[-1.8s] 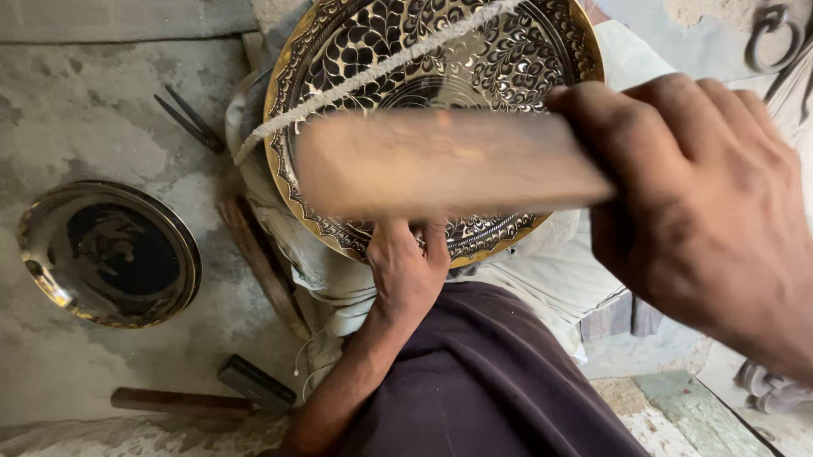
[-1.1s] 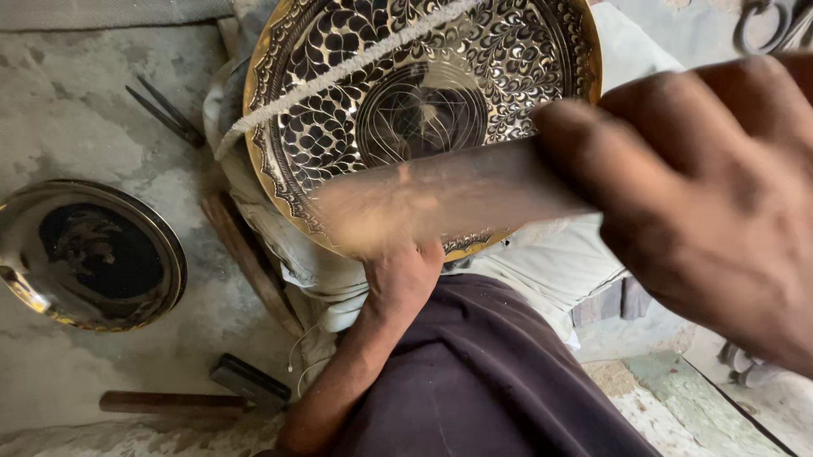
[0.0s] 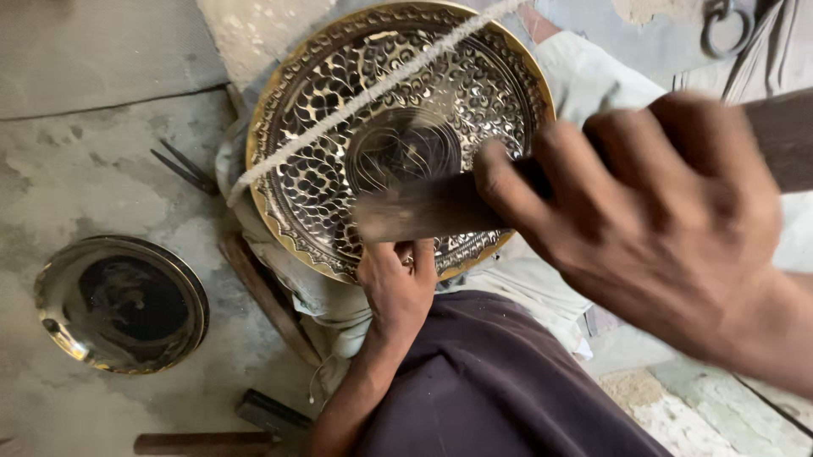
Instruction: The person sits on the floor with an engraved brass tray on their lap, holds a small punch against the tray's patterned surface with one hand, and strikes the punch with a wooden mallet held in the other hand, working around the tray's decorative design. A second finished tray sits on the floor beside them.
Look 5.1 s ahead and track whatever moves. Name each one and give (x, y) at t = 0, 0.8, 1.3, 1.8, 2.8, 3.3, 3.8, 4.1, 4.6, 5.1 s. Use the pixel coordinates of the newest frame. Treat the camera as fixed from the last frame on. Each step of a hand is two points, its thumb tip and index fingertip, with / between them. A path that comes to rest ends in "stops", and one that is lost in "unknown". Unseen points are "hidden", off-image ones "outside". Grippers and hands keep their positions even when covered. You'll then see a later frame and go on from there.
wooden mallet stick: (559, 180) (559, 115) (514, 167) (520, 134) (529, 174) (544, 136) (555, 162) (544, 143) (568, 118) (531, 157)
small punch: (406, 254) (409, 214) (416, 219) (415, 216) (425, 210) stops
left hand: (425, 229)/(401, 221) (438, 222)/(416, 212) (440, 223)/(422, 219) (437, 221)/(418, 212) (436, 223)/(418, 202) (444, 219)/(433, 201) stops
right hand: (548, 180)/(491, 143) (565, 188)/(556, 119) (584, 179)/(530, 129) (577, 165)/(535, 107) (599, 175)/(551, 135) (602, 175)/(567, 130) (624, 180)/(570, 123) (590, 164)/(556, 105) (575, 169)/(548, 103) (580, 167)/(523, 113)

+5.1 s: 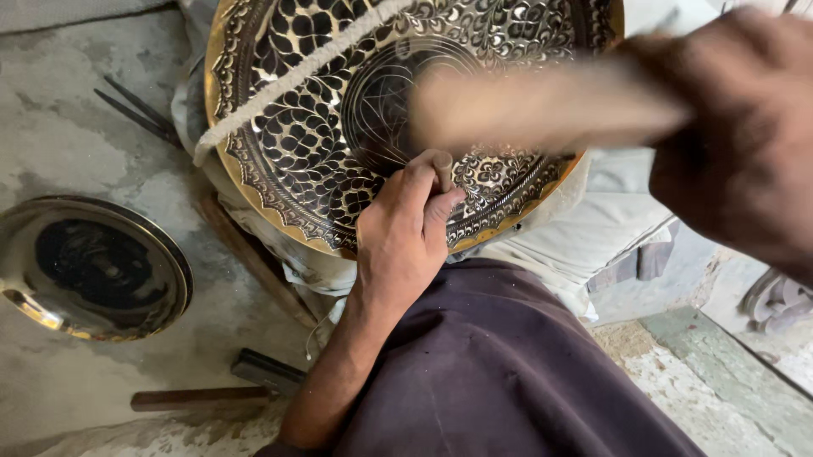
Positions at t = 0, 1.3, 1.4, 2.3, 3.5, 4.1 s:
wooden mallet stick: (591, 104) (624, 127) (705, 84) (650, 101) (706, 93) (664, 113)
small punch: (442, 171) (461, 170) (473, 165) (454, 174) (464, 174) (468, 171)
left hand: (459, 187)/(446, 162) (463, 191)/(462, 153) (462, 195)/(476, 153) (463, 201)/(455, 156) (468, 198)/(465, 154) (465, 196)/(469, 155)
right hand: (655, 118)/(593, 40) (681, 130)/(646, 85) (680, 141)/(660, 101) (660, 158)/(677, 86) (651, 165)/(622, 136) (665, 173)/(659, 127)

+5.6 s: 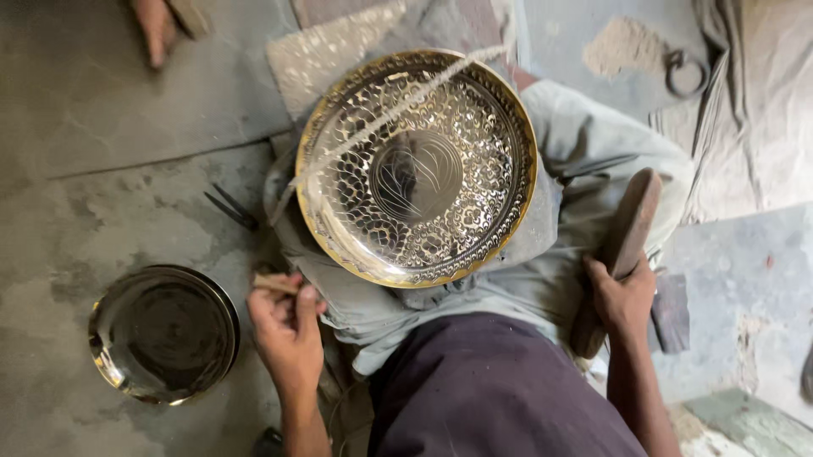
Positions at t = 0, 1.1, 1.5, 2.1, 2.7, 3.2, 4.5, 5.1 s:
wooden mallet stick: (620, 254) (538, 222) (681, 258) (600, 225) (577, 204) (584, 237) (591, 207) (569, 230)
small punch: (277, 283) (280, 300) (278, 294) (457, 218) (465, 217) (463, 220) (466, 222) (459, 222)
left hand: (306, 287)/(286, 277) (315, 305)/(296, 296) (316, 296)/(288, 281) (462, 243)/(461, 205) (462, 243)/(457, 217) (462, 242)/(457, 219) (457, 243)/(465, 216) (459, 245)/(462, 215)
right hand: (591, 259)/(614, 249) (489, 223)/(488, 209) (657, 246)/(671, 226) (586, 265)/(614, 220) (584, 245)/(581, 207) (595, 248)/(578, 213) (583, 250)/(599, 212) (585, 262)/(594, 221)

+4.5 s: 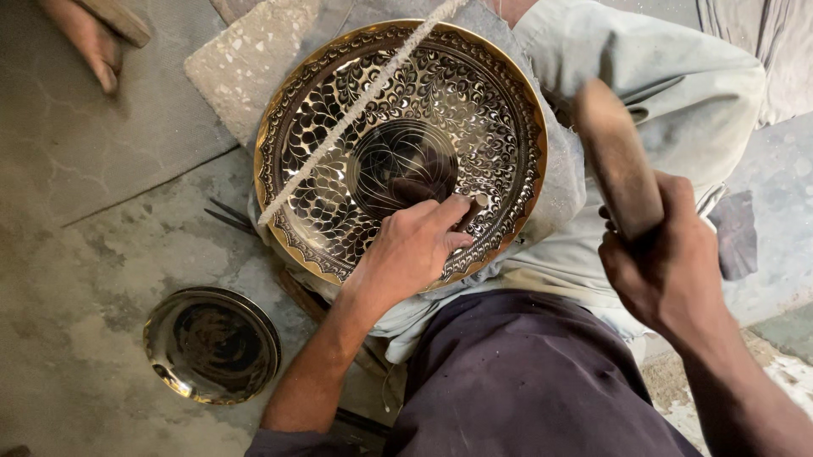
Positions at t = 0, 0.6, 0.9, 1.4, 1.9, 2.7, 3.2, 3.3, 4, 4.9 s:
wooden mallet stick: (625, 171) (598, 201) (651, 211) (610, 220) (604, 201) (629, 164) (572, 215) (600, 199) (584, 225) (438, 159)
small punch: (471, 212) (463, 214) (492, 227) (454, 213) (466, 217) (469, 217) (468, 220) (472, 219) (409, 222) (379, 247)
left hand: (464, 236)/(468, 206) (467, 240)/(465, 206) (466, 241)/(486, 219) (459, 242)/(455, 205) (457, 244)/(454, 216) (461, 245)/(460, 214) (461, 243)/(464, 213) (460, 244)/(463, 214) (422, 243)/(413, 223) (411, 239)/(388, 248)
right hand: (618, 228)/(637, 177) (623, 238)/(631, 188) (606, 267)/(644, 226) (623, 262)/(639, 213) (609, 237)/(594, 199) (591, 231)/(612, 173) (616, 247)/(600, 208) (597, 244)/(596, 205) (626, 259)/(612, 205) (497, 147)/(425, 108)

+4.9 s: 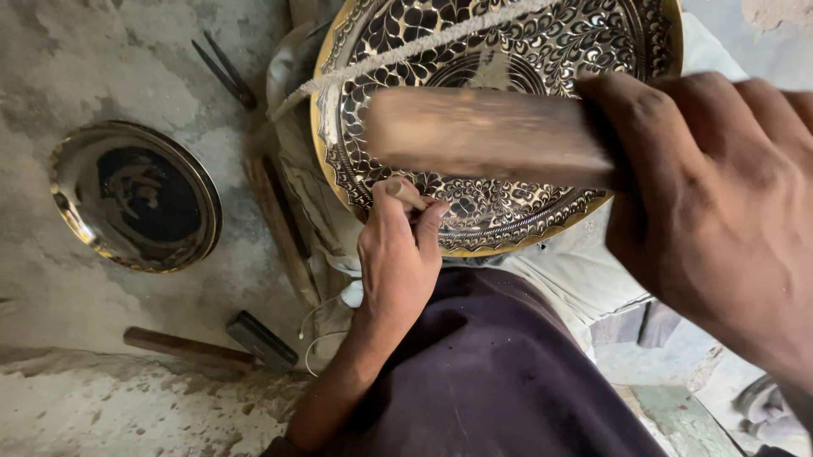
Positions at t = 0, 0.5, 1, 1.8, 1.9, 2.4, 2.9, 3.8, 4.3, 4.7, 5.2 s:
wooden mallet stick: (559, 140) (518, 152) (540, 177) (483, 171) (506, 172) (467, 192) (502, 169) (535, 171) (510, 190) (464, 113) (734, 132)
small punch: (406, 194) (419, 204) (410, 236) hidden hidden hidden hidden hidden hidden (412, 199) (278, 270)
left hand: (445, 202)/(415, 199) (450, 206)/(420, 208) (438, 202)/(415, 196) (437, 210)/(410, 216) (437, 215)/(417, 237) (430, 212)/(425, 195) (442, 211)/(421, 210) (443, 206)/(420, 189) (428, 225)/(426, 190) (438, 212)/(421, 209) (287, 269)/(281, 268)
right hand: (629, 161)/(596, 74) (554, 139)/(505, 74) (631, 184)/(570, 108) (564, 162)/(511, 91) (567, 177)/(506, 99) (574, 164)/(524, 105) (595, 178)/(535, 113) (604, 179)/(558, 116) (605, 184)/(562, 125) (616, 170)/(566, 107) (689, 223)/(759, 164)

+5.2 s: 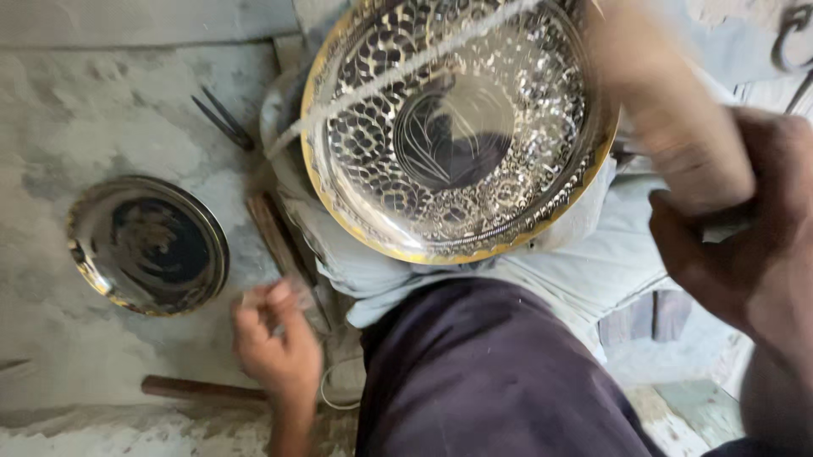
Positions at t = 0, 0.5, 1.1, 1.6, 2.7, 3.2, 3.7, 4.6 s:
wooden mallet stick: (673, 114) (685, 228) (554, 232) (543, 241) (712, 163) (649, 211) (623, 210) (625, 170)
small punch: (282, 297) (336, 378) (236, 249) (231, 270) (459, 189) (460, 188) (431, 195) (444, 196)
left hand: (290, 295)/(285, 295) (345, 344)/(344, 348) (235, 258)/(244, 242) (246, 268)/(239, 255) (488, 219)/(464, 180) (484, 208)/(463, 184) (454, 204)/(433, 174) (463, 209)/(448, 196)
right hand: (651, 201)/(700, 139) (645, 242)/(662, 228) (504, 244)/(529, 198) (481, 260)/(489, 224) (632, 227)/(693, 186) (635, 210)/(619, 156) (631, 234)/(639, 170) (627, 178)/(597, 132)

